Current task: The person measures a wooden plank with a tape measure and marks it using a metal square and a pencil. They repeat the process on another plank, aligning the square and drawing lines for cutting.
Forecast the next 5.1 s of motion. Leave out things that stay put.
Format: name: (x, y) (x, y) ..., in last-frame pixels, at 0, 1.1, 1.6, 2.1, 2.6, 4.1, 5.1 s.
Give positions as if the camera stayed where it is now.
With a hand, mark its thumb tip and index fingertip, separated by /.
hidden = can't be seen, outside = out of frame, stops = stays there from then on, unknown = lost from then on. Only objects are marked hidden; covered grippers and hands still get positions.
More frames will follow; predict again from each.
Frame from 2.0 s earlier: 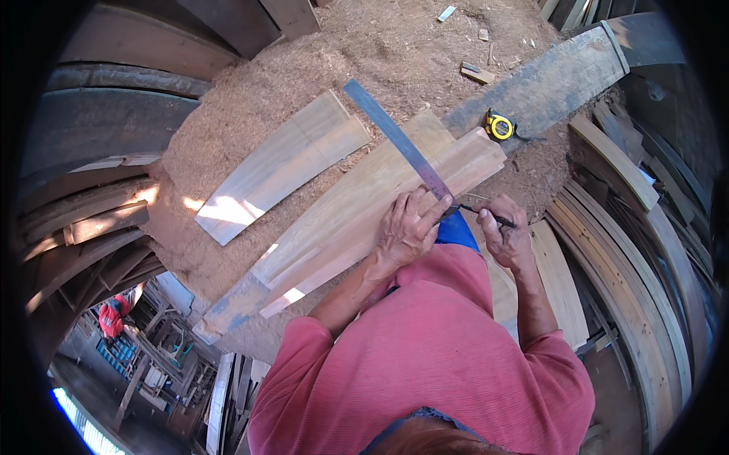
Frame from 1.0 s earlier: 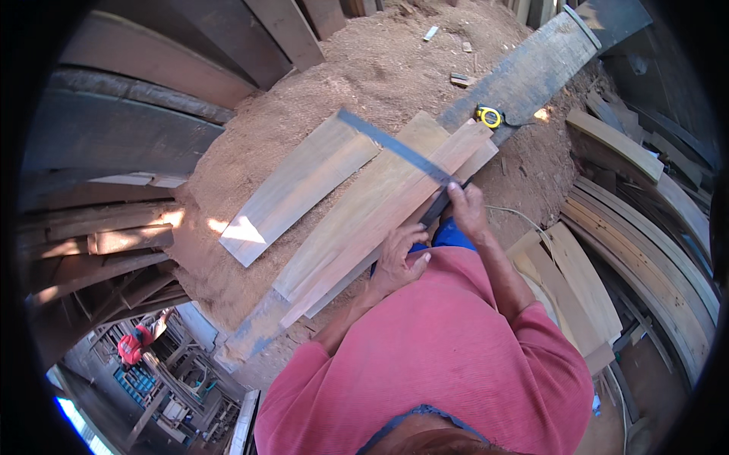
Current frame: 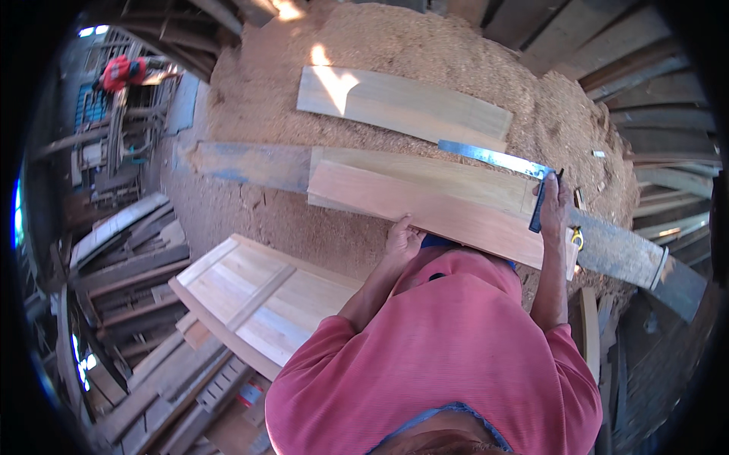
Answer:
metal try square with black handle: (506, 162) (395, 192) (367, 200) (365, 208) (365, 208) (370, 208) (373, 206)
black pencil: (559, 179) hidden (393, 163) (393, 168) (393, 167) (398, 166) (370, 133)
left hand: (409, 216)/(410, 209) (420, 214)/(414, 207) (417, 193)/(391, 176) (422, 184)/(382, 169) (418, 183)/(383, 171) (418, 182)/(387, 170) (420, 174)/(400, 160)
right hand: (550, 174)/(541, 181) (423, 160)/(430, 161) (393, 171)/(399, 168) (393, 173)/(394, 173) (394, 172)/(392, 172) (395, 171)/(394, 171) (365, 134)/(369, 137)

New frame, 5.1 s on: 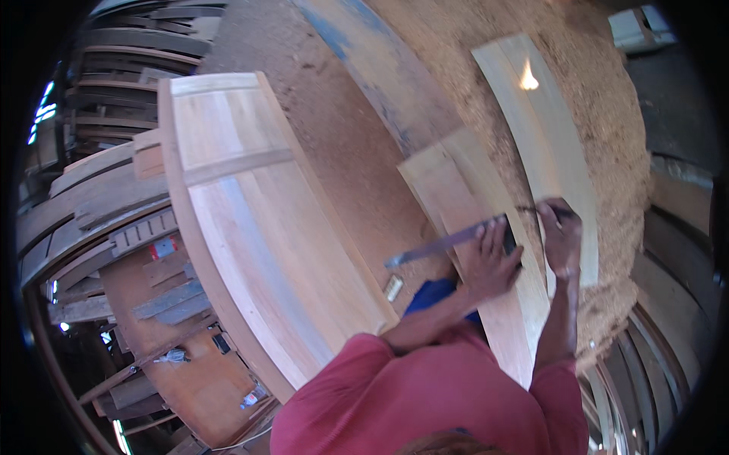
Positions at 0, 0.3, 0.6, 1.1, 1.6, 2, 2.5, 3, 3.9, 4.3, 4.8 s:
black pencil: (543, 209) (480, 221) (471, 225) (518, 204) (500, 211) (509, 226) hidden hidden (513, 220) (514, 217) (510, 223)
right hand: (540, 205)/(536, 207) (476, 226)/(473, 220) (467, 227)/(469, 219) (512, 206)/(513, 199) (497, 215)/(497, 211) (508, 232)/(506, 229) (504, 237)/(504, 236) (503, 235)/(502, 236) (506, 223)/(506, 216) (510, 220)/(507, 214) (510, 224)/(511, 223)

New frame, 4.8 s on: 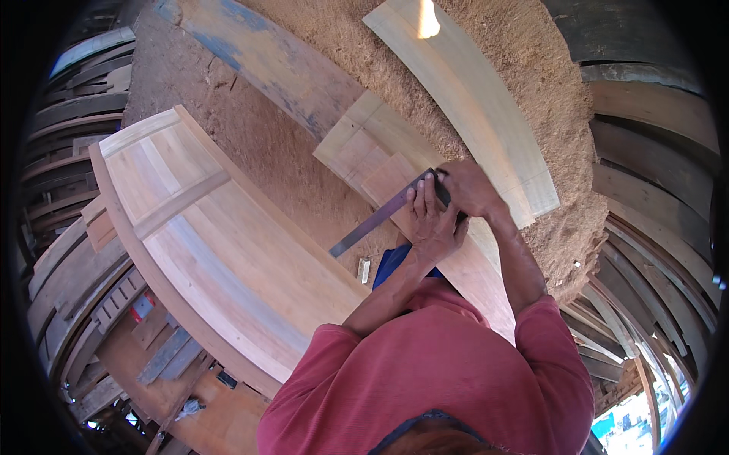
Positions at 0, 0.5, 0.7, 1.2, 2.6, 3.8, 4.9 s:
metal try square with black handle: (391, 207) (508, 164) (527, 207) (519, 250) (507, 238) (463, 220) (403, 171)
black pencil: (442, 172) (553, 200) hidden hidden hidden hidden (395, 176)
narrow pinkish wooden plank: (462, 259) (466, 264) (466, 245) (471, 264) (458, 244) (445, 229) (445, 229)
left hand: (465, 218)/(455, 190) (464, 268)/(495, 255) (443, 264)/(486, 241) (459, 259)/(498, 257) (442, 249)/(477, 243) (445, 243)/(451, 229) (389, 206)/(393, 198)
right hand: (441, 172)/(443, 171) (537, 196)/(526, 194) (518, 228)/(525, 226) (497, 274)/(507, 276) (484, 259)/(498, 257) (452, 245)/(449, 238) (396, 183)/(390, 175)

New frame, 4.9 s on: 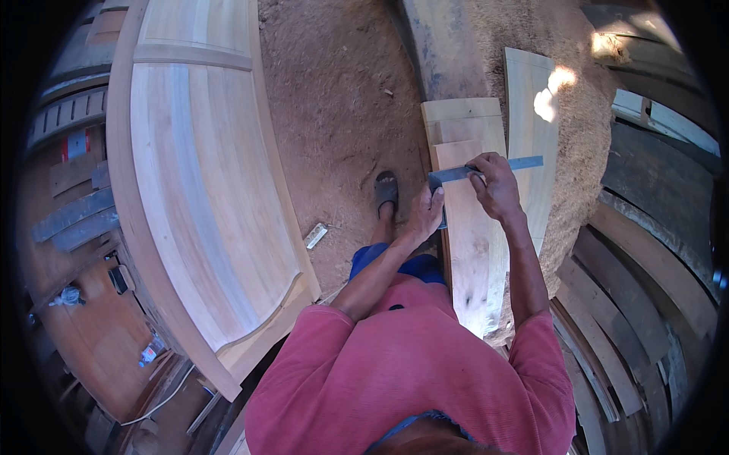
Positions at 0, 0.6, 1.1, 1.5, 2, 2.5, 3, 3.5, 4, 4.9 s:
black pencil: (475, 169) (473, 171) (472, 171) (471, 171) (479, 174) (474, 173) (494, 165) (473, 163) (474, 162) (475, 157)
right hand: (472, 176)/(471, 166) (471, 176)/(470, 164) (470, 177)/(470, 166) (473, 176)/(472, 166) (478, 178)/(475, 167) (476, 179)/(472, 165) (488, 160)/(486, 160) (474, 162)/(470, 158) (473, 159)/(470, 161) (478, 157)/(474, 157)

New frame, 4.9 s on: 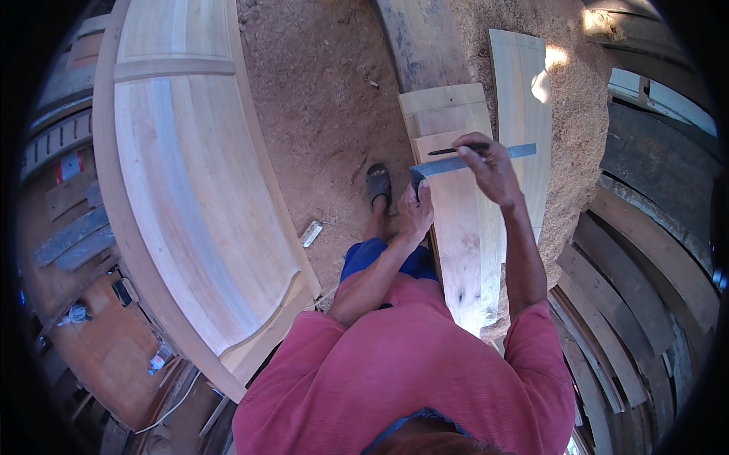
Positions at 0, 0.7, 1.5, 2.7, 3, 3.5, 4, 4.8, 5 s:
black pencil: (458, 149) (489, 146) (458, 169) (457, 169) (458, 169) (474, 164) (462, 170) (467, 162) (457, 165)
right hand: (460, 149)/(456, 149) (483, 150)/(481, 145) (457, 176)/(455, 162) (456, 177)/(454, 164) (456, 172)/(455, 162) (467, 168)/(467, 160) (458, 173)/(457, 163) (467, 162)/(465, 159) (458, 164)/(456, 161)

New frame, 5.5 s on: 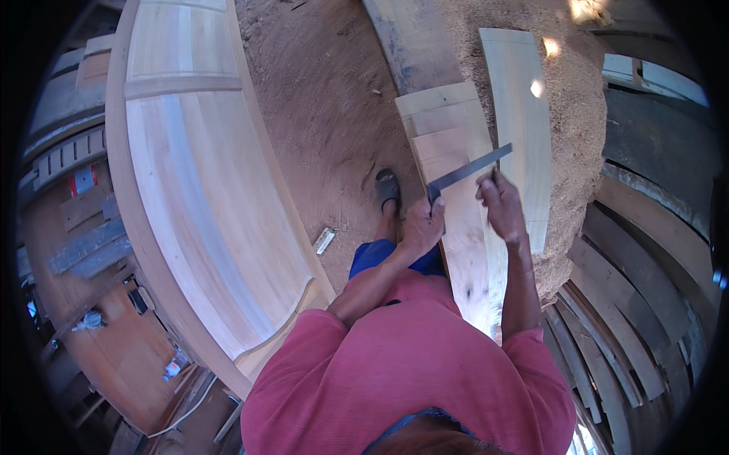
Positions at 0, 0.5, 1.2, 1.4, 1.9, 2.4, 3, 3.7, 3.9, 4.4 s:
metal try square with black handle: (462, 173) (516, 232) (505, 259) (499, 269) (548, 196) (430, 161) (408, 167) stops
black pencil: (493, 176) hidden hidden hidden hidden hidden hidden (491, 164) (507, 147) (481, 146)
left hand: (442, 202)/(440, 204) (453, 271)/(486, 255) (455, 235)/(490, 233) (465, 244)/(488, 245) (450, 253)/(457, 251) (480, 248)/(495, 214) (479, 212)/(483, 167) (480, 214)/(482, 172) (480, 215)/(480, 182) (478, 215)/(476, 186)
right hand: (483, 180)/(476, 184) (507, 238)/(502, 249) (493, 262)/(487, 280) (488, 273)/(486, 286) (550, 237)/(543, 238) (485, 177)/(481, 170) (469, 169)/(464, 168) (487, 162)/(482, 158) (504, 147)/(502, 142) (483, 147)/(480, 142)

